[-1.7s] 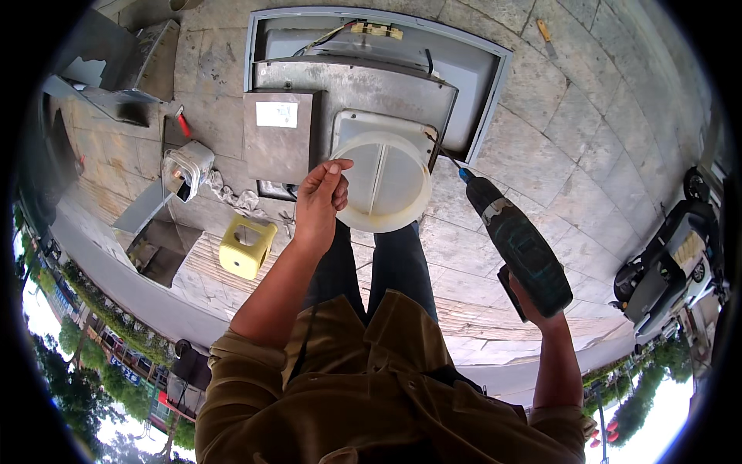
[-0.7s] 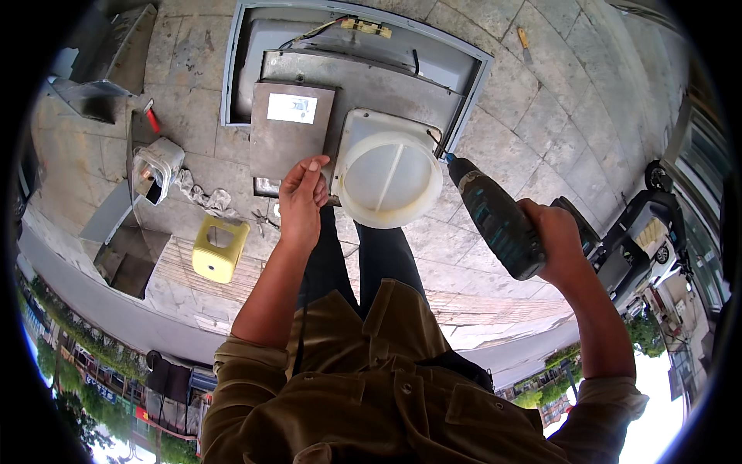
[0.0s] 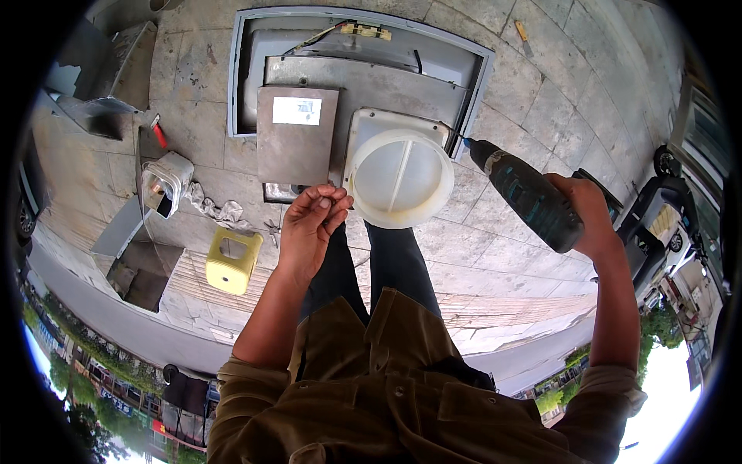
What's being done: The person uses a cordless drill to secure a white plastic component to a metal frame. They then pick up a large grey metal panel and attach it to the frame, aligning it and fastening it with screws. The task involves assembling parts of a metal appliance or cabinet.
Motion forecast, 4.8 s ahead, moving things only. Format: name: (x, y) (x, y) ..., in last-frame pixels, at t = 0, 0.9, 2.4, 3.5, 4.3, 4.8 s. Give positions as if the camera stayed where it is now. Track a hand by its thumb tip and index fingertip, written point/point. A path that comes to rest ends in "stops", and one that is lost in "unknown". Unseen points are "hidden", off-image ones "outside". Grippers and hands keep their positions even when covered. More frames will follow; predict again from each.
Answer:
black and teal cordless drill: (527, 197) (461, 349) (476, 292) (473, 277) (458, 328) (437, 328)
left hand: (325, 198)/(331, 190) (419, 230)/(425, 226) (422, 194)/(431, 194) (356, 250)/(360, 241) (315, 245)/(320, 243) (294, 238)/(299, 228)
right hand: (547, 214)/(545, 191) (445, 366)/(452, 354) (493, 296)/(496, 283) (498, 280)/(500, 267) (447, 344)/(448, 329) (425, 345)/(424, 333)

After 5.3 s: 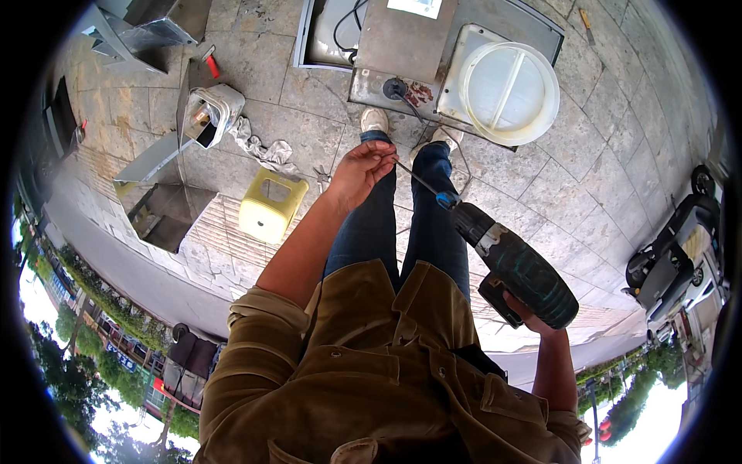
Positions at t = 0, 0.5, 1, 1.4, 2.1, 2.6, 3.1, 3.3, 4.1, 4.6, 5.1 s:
black and teal cordless drill: (521, 271) (521, 269) (515, 279) (512, 239) (508, 212) (502, 202) (496, 200) (499, 198) (509, 271) (479, 238) (481, 230)
left hand: (377, 153)/(384, 148) (386, 146)/(394, 145) (418, 142)/(425, 145) (452, 125)/(464, 126) (455, 122)/(464, 123) (413, 143)/(415, 137) (380, 143)/(384, 135) (378, 149)/(382, 141) (409, 161)/(410, 158) (414, 99)/(409, 99) (407, 122)/(403, 121)
right hand: (506, 293)/(507, 276) (510, 292)/(514, 273) (512, 291)/(515, 274) (516, 258)/(521, 236) (516, 232)/(520, 207) (518, 223)/(526, 204) (517, 223)/(520, 200) (526, 217)/(526, 194) (490, 280)/(493, 268) (470, 242)/(467, 239) (468, 235)/(467, 226)

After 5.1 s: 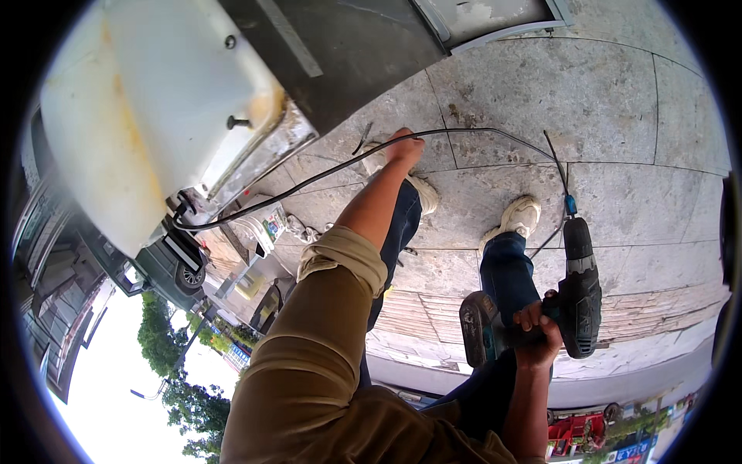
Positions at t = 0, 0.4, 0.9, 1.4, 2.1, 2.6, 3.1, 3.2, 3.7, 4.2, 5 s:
black and teal cordless drill: (576, 297) (558, 434) outside hidden hidden hidden hidden hidden hidden hidden hidden
small dark screw: hidden hidden (227, 350) (63, 334) (75, 275) (84, 235) (114, 113) (126, 113) (123, 121) (83, 190) hidden
left hand: (419, 141)/(415, 142) (384, 246)/(394, 233) (214, 343)/(218, 332) (64, 318)/(58, 306) (79, 273)/(75, 279) (85, 245)/(84, 229) (137, 275)/(144, 257) (151, 280)/(156, 265) (175, 289)/(178, 278) (171, 292)/(173, 281) (157, 314)/(164, 304)
right hand: (543, 321)/(547, 296) (506, 462)/(514, 443) outside outside unknown

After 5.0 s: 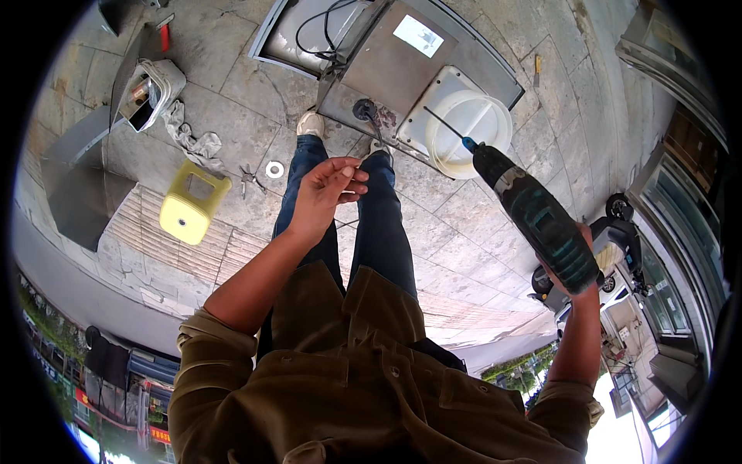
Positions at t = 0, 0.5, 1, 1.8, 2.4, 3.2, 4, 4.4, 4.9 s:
black and teal cordless drill: (539, 220) (509, 268) (519, 237) (519, 271) (519, 269) (518, 245) (516, 237) (510, 239) (510, 233)
left hand: (353, 171)/(363, 168) (437, 196)/(437, 193) (450, 176)/(447, 167) (448, 162)/(443, 161) (448, 161)/(441, 159) (443, 164)/(442, 160) (444, 169)/(442, 162) (449, 208)/(448, 204) (432, 208)/(433, 204)
right hand: (535, 243)/(535, 221) (496, 287)/(500, 277) (513, 258)/(515, 248) (506, 287)/(507, 283) (505, 286)/(507, 282) (508, 267)/(510, 258) (515, 255)/(518, 243) (514, 254)/(515, 240) (515, 248)/(517, 237)

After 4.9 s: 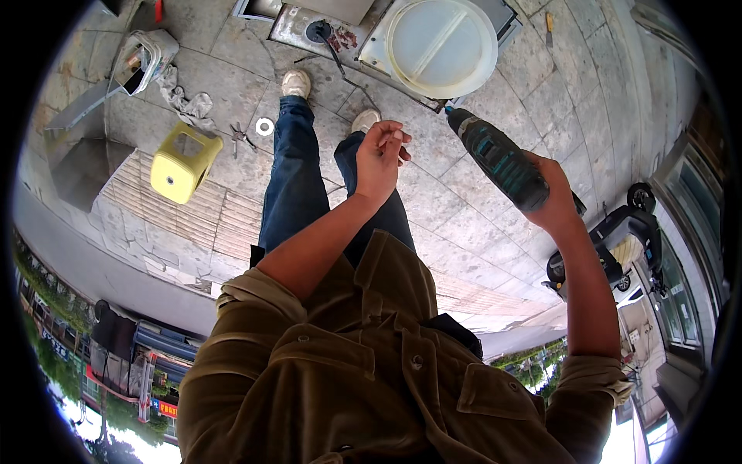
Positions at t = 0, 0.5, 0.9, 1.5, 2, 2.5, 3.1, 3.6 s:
black and teal cordless drill: (502, 161) (497, 161) (532, 184) (524, 163) (500, 164) (467, 220) (213, 146) (186, 79)
left hand: (398, 132)/(400, 129) (372, 134)/(375, 129) (318, 143)/(320, 137) (325, 144)/(326, 137) (336, 142)/(337, 135) (357, 182)/(359, 171) (221, 149)/(212, 137) (193, 84)/(180, 83)
right hand: (510, 182)/(513, 167) (513, 179)/(511, 162) (520, 213)/(529, 196) (517, 186)/(524, 172) (512, 180)/(516, 173) (463, 240)/(466, 219) (322, 182)/(320, 130) (369, 207)/(385, 189)

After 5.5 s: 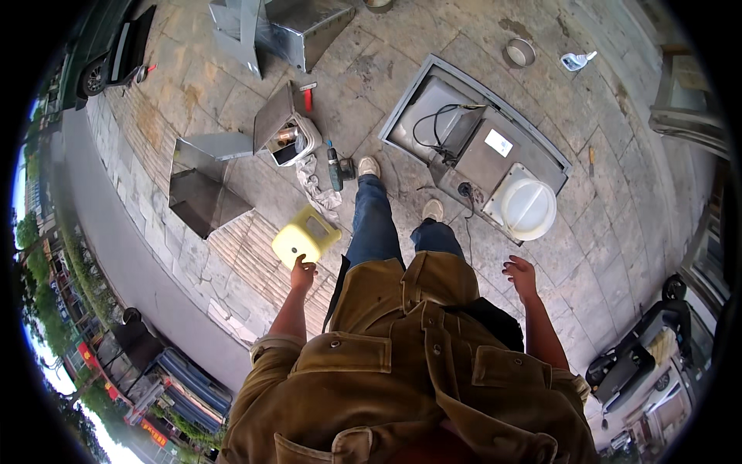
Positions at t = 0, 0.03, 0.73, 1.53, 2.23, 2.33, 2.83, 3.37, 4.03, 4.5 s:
large flat grey metal panel: (249, 31) (249, 31) (249, 31) (249, 31) (249, 31) (249, 31) outside outside (181, 8) outside
left hand: (312, 266)/(305, 256) (312, 263)/(305, 253) (255, 204)/(253, 199) (251, 187)/(250, 188) (226, 105)/(222, 109) (220, 76)/(216, 81) outside outside (182, 4)/(184, 3) unknown
right hand: (508, 266)/(510, 257) (508, 264)/(509, 255) (462, 182)/(464, 173) (506, 182)/(506, 173) (481, 126)/(486, 125) (455, 100)/(462, 102) (395, 62)/(411, 73) (380, 51)/(399, 64) (391, 41)/(403, 49) (412, 86)/(421, 86)

